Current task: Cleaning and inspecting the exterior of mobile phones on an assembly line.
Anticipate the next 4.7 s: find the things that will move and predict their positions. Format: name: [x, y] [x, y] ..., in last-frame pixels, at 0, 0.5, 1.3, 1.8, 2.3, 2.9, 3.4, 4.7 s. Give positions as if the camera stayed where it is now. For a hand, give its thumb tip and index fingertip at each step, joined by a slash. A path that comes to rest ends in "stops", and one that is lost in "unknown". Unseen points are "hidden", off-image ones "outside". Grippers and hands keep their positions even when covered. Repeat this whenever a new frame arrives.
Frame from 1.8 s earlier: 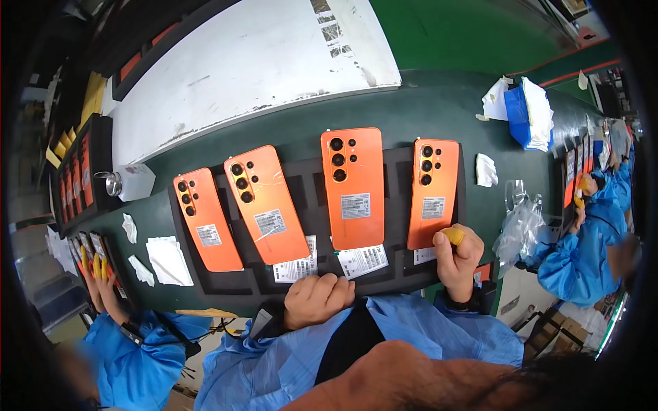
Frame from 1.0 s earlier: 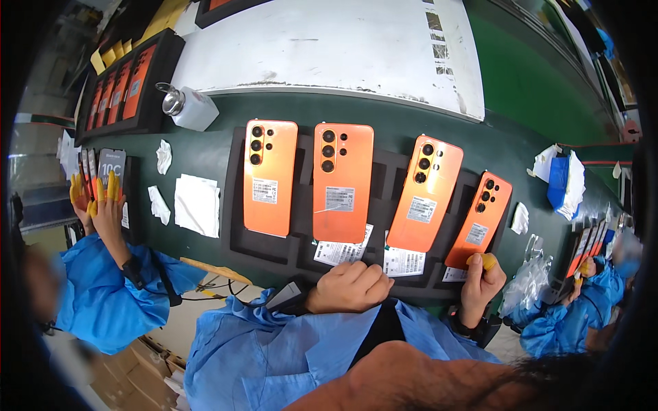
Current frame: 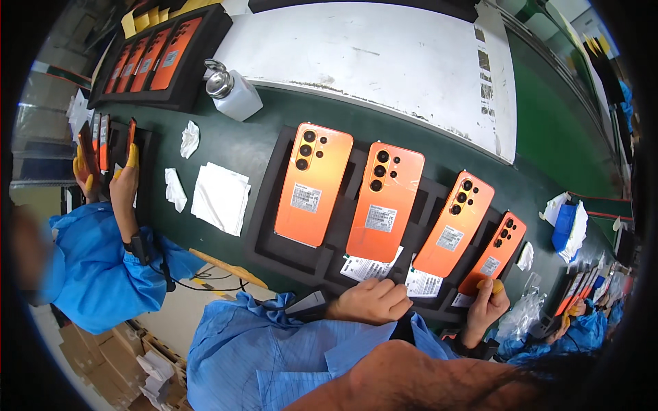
clear plastic protective film: hidden hidden hidden hidden [490, 254] [495, 260] [559, 239] [457, 224]
left hand: [407, 303]/[397, 302] [403, 304]/[396, 302] [400, 288]/[396, 288] [402, 284]/[396, 284] [407, 286]/[403, 286] [436, 305]/[466, 280] [439, 305]/[467, 280] [411, 253]/[408, 251]
right hand: [491, 281]/[482, 291] [487, 281]/[480, 290] [484, 273]/[486, 271] [460, 285]/[459, 276] [467, 277]/[470, 273] [473, 290]/[487, 281] [575, 255]/[573, 250] [427, 263]/[436, 254]

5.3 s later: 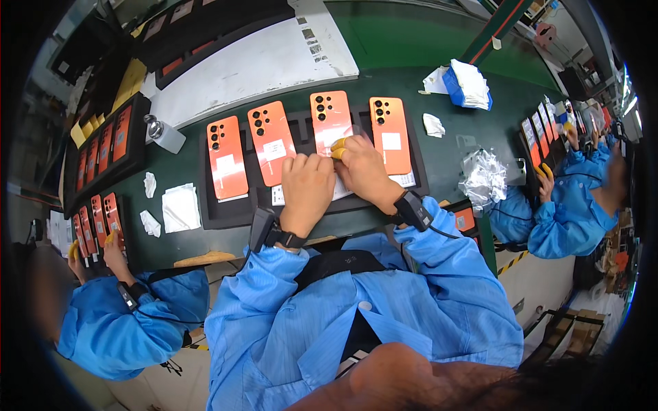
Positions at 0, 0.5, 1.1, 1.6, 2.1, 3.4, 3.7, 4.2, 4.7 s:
clear plastic protective film: [333, 130] [367, 75] [272, 134] [272, 136] [273, 131] [223, 148] stops
left hand: [334, 174]/[329, 170] [359, 202]/[337, 168] [281, 185]/[268, 184] [274, 187]/[269, 189] [281, 182]/[274, 177] [231, 199]/[224, 200] [229, 199]/[224, 199] [228, 201]/[220, 199] [229, 201]/[223, 204]
right hand: [335, 167]/[336, 158] [397, 50]/[396, 51] [288, 173]/[286, 164] [287, 174]/[287, 167] [284, 172]/[285, 163] [243, 200]/[242, 184] [245, 200]/[243, 186] [240, 190]/[241, 183] [240, 189]/[242, 183]

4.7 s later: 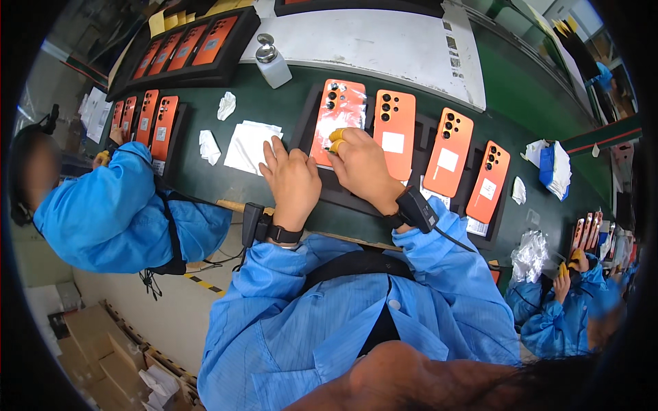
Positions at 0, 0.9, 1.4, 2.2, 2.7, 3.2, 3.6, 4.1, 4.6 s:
black foam phone tray: [409, 164] [409, 164] [409, 164] [409, 164] [409, 164] [404, 174] [401, 178] [404, 181] [400, 185]
orange phone: [338, 121] [338, 121] [338, 121] [338, 121] [338, 121] [338, 121] [332, 135] stops
clear plastic protective film: [342, 111] [340, 112] [428, 62] [580, 260] [542, 251] [536, 252] hidden hidden hidden
left hand: [310, 163]/[302, 162] [363, 211]/[336, 160] [365, 216]/[351, 167] [346, 205]/[337, 164] [341, 206]/[328, 191] [347, 216]/[333, 207] [344, 217]/[336, 213] [342, 224]/[334, 218] [336, 221]/[330, 217]
right hand: [332, 158]/[336, 153] [333, 148]/[343, 145] [442, 42]/[437, 46] [554, 276]/[558, 275] [520, 241]/[528, 237] [494, 213]/[502, 210] [496, 222]/[501, 217] stops

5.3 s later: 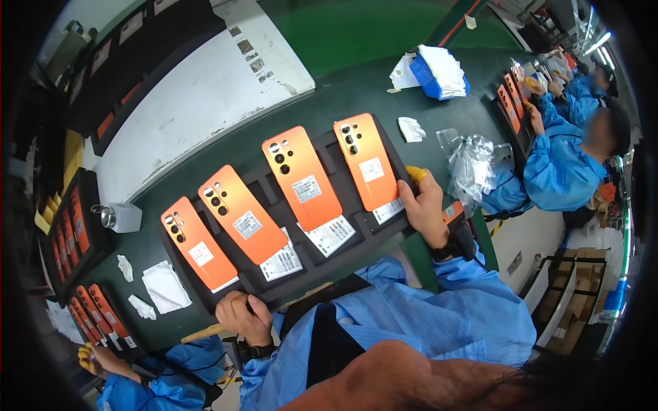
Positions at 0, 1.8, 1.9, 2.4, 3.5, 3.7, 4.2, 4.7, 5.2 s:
left hand: [251, 299]/[246, 300] [253, 286]/[248, 291] [253, 286]/[247, 292] [274, 249]/[242, 233] [235, 270]/[183, 251] [234, 272]/[184, 252] [223, 273]/[179, 255] [216, 269]/[175, 256] [197, 265]/[169, 257]
right hand: [403, 185]/[408, 173] [433, 301]/[427, 296] [427, 264]/[421, 253] [399, 170]/[404, 152] [415, 178]/[414, 157] [416, 179]/[414, 159] [411, 183]/[411, 161] [405, 184]/[408, 165] [402, 180]/[406, 162]

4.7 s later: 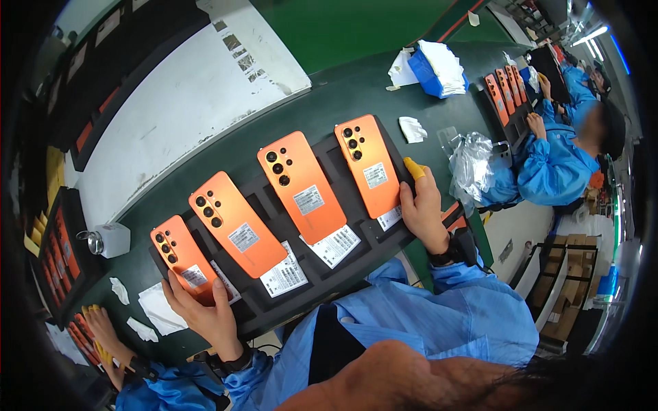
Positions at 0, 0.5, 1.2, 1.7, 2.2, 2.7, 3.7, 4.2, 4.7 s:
black foam phone tray: [286, 224] [275, 218] [280, 214] [260, 170] [252, 87] [337, 12] [384, 5] stops
orange phone: [185, 261] [189, 259] [199, 287] [197, 280] [201, 147] [302, 17] hidden hidden hidden
orange phone: [237, 224] [235, 223] [246, 232] [239, 204] [249, 92] [337, 9] [363, 8] stops
orange phone: [302, 187] [300, 185] [309, 192] [286, 149] [288, 60] [363, 4] [385, 3] stops
orange phone: [369, 165] [367, 164] [375, 167] [333, 102] [322, 36] [387, 1] outside stops
black foam phone tray: hidden hidden [91, 41] [91, 41] [91, 41] [91, 41] [82, 57] [87, 100] [191, 142]
orange phone: hidden hidden hidden hidden hidden [120, 19] [120, 19] [134, 66] [230, 127]
orange phone: hidden hidden hidden hidden hidden outside outside [193, 50] [302, 119]
left hand: [214, 285]/[170, 275] [194, 283]/[163, 276] [182, 302]/[178, 294] [155, 273]/[158, 257] [152, 160]/[170, 146] [243, 196]/[247, 188] [278, 201]/[277, 197] [264, 190]/[261, 182] [213, 184]/[221, 177]
right hand: [406, 185]/[409, 165] [403, 181]/[406, 162] [406, 178]/[408, 167] [376, 105]/[382, 83] [255, 209]/[241, 180] [314, 55]/[328, 34] [178, 20]/outside [220, 111]/[217, 92] [328, 179]/[331, 166]

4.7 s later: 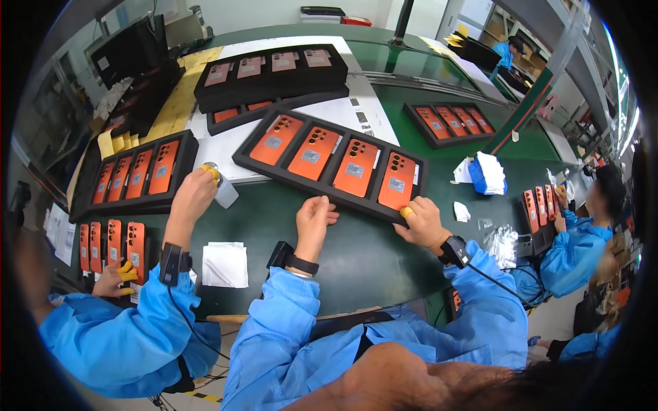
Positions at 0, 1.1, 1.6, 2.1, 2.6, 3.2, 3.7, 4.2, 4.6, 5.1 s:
black foam phone tray: [334, 161] [363, 242] [366, 259] stops
orange phone: [356, 167] [386, 237] [389, 257] [387, 253] [388, 254] [373, 241] [370, 238] [381, 246] [382, 251] [382, 254]
orange phone: [398, 181] [425, 230] [427, 248] [421, 247] [425, 247] [405, 235] [387, 238] [394, 248] [388, 252] [390, 254]
left hand: [325, 199]/[328, 199] [345, 292]/[329, 280] [361, 290]/[354, 276] [390, 268]/[378, 237] [377, 254]/[364, 235] [361, 239]/[354, 220] [381, 236]/[383, 224] [374, 238]/[374, 226] [377, 239]/[378, 229] [377, 243]/[378, 229]
right hand: [400, 227]/[407, 216] [438, 249]/[443, 256] [434, 263]/[442, 248] [415, 256]/[433, 235] [430, 252]/[442, 231] [416, 235]/[417, 217] [401, 238]/[395, 224] [393, 248]/[387, 238] [391, 254]/[386, 244] [393, 255]/[390, 245]

